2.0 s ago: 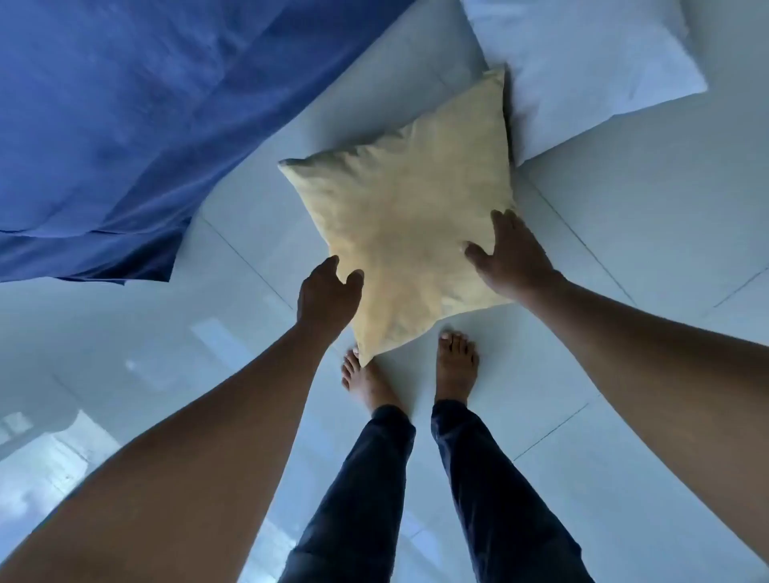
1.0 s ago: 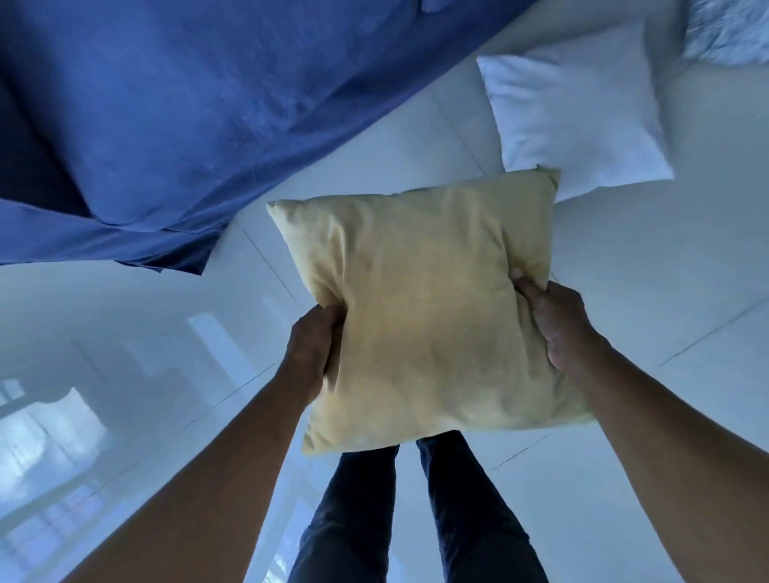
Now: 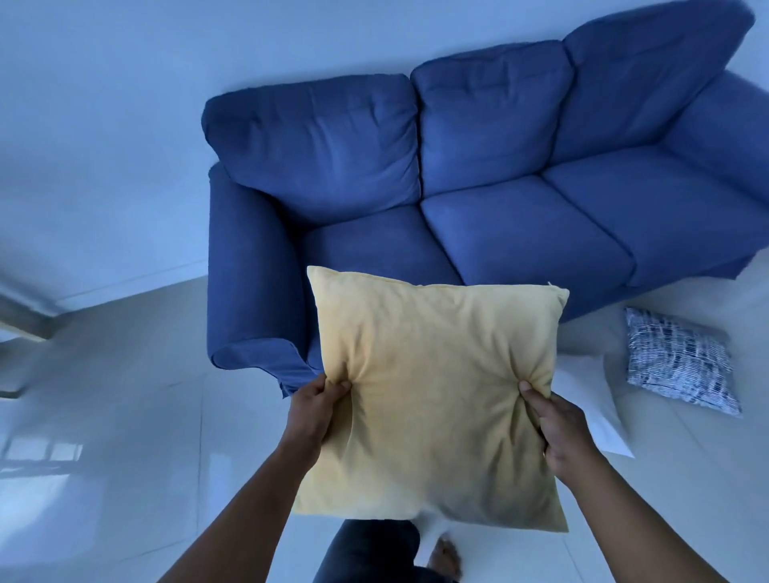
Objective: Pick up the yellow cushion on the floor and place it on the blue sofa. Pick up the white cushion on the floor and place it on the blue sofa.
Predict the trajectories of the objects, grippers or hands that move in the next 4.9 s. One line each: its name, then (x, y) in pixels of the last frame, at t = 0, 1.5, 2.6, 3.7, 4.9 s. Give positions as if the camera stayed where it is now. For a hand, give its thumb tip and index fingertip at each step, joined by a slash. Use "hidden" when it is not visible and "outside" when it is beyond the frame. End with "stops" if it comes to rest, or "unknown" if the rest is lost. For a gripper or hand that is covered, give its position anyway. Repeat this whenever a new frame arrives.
yellow cushion: (435, 400) (381, 262) (347, 204) (339, 218) (339, 218)
left hand: (347, 386)/(350, 389) (314, 221)/(319, 223) (288, 177)/(285, 172) (348, 169)/(343, 173) (615, 281)/(609, 257)
right hand: (516, 385)/(514, 396) (413, 187)/(415, 199) (379, 147)/(379, 141) (417, 146)/(424, 151) (677, 311)/(723, 313)

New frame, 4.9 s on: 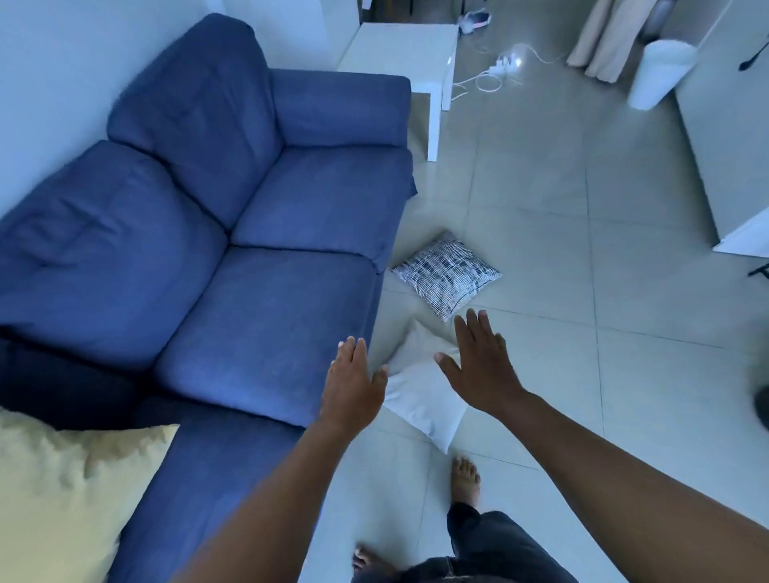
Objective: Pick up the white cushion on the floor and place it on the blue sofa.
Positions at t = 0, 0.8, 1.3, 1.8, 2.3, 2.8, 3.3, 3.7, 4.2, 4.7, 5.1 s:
white cushion: (424, 385) (424, 385) (424, 385) (433, 381) (451, 356) (455, 327) (411, 284) (332, 267) (258, 271) (220, 296) (202, 297)
left hand: (383, 364)/(356, 337) (406, 343)/(389, 334) (407, 352)/(395, 349) (403, 388)/(394, 388) (420, 333)/(421, 336) (404, 302)/(404, 308) (349, 275)/(348, 286) (256, 271)/(251, 284) (172, 281)/(167, 286) (152, 302)/(149, 303) (135, 302)/(134, 307)
right hand: (442, 351)/(463, 316) (464, 346)/(482, 331) (458, 373)/(471, 373) (460, 367)/(463, 379) (481, 329)/(485, 341) (509, 286)/(511, 296) (463, 239)/(464, 240) (361, 208)/(365, 213) (257, 198)/(255, 196) (206, 212)/(201, 209) (191, 222)/(190, 220)

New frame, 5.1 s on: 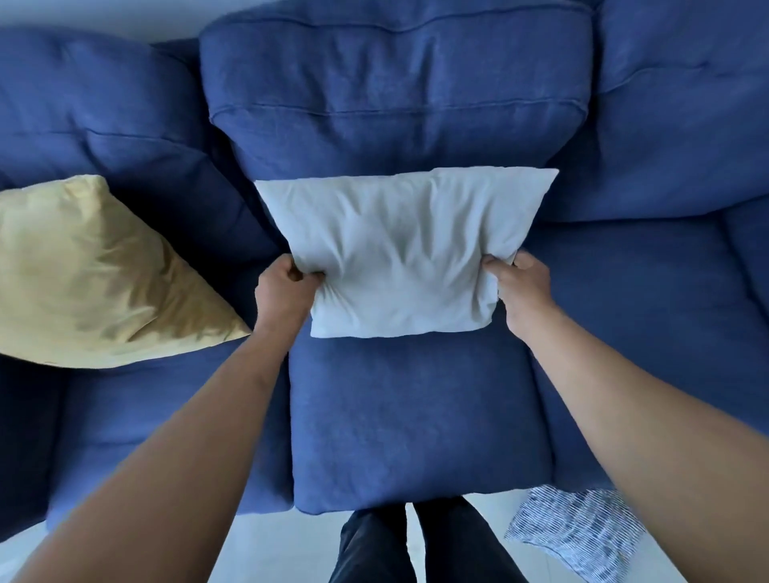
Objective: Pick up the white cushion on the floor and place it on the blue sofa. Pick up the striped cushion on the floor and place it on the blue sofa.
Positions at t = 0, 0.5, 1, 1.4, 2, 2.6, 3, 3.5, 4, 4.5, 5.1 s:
white cushion: (404, 252) (398, 239) (381, 230) stops
black and white striped cushion: (579, 529) (579, 529) (579, 529) (579, 529) (579, 529) (579, 529) (579, 529) (579, 529) (630, 557) outside outside
left hand: (318, 277)/(313, 277) (335, 263)/(324, 258) (388, 331)/(379, 304) (534, 435)/(526, 376) outside outside (700, 573)/(700, 541) (629, 487)/(619, 467) (639, 520)/(621, 510) outside outside
right hand: (485, 260)/(488, 257) (469, 246)/(474, 252) (519, 319)/(533, 297) (633, 500)/(689, 475) outside outside outside (602, 558)/(595, 565) outside outside outside

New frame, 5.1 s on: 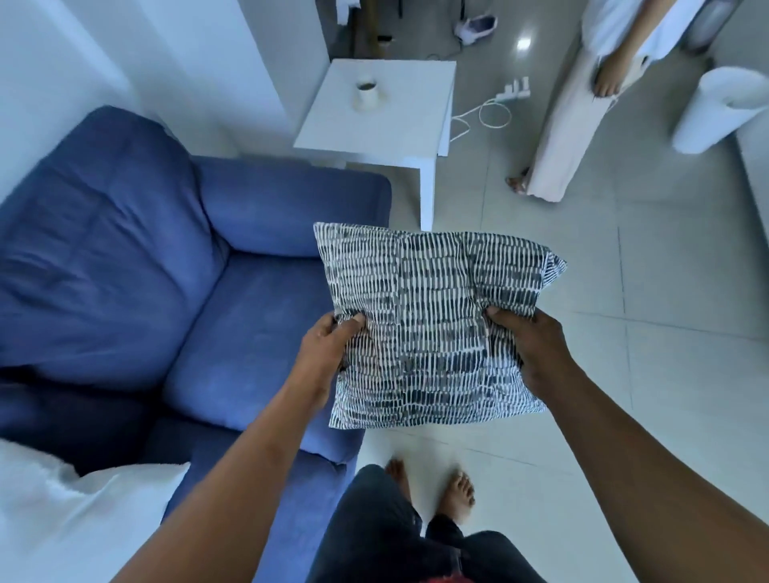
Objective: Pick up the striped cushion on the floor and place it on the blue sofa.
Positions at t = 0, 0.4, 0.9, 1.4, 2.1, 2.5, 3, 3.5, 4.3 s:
black and white striped cushion: (433, 327) (366, 298) (265, 267) (188, 290) (159, 270) (152, 282) (155, 279) stops
left hand: (356, 320)/(360, 319) (293, 310)/(297, 309) (204, 304)/(205, 299) (150, 343)/(143, 341) (147, 311)/(133, 319) (139, 320)/(124, 335) (129, 331)/(129, 339) (176, 330)/(171, 343) (137, 321)/(142, 327)
right hand: (486, 309)/(489, 301) (414, 279)/(416, 271) (308, 241)/(309, 232) (227, 254)/(225, 247) (184, 239)/(180, 226) (173, 256)/(179, 248) (173, 244)/(183, 238) (187, 233)/(191, 228) (173, 212)/(179, 212)

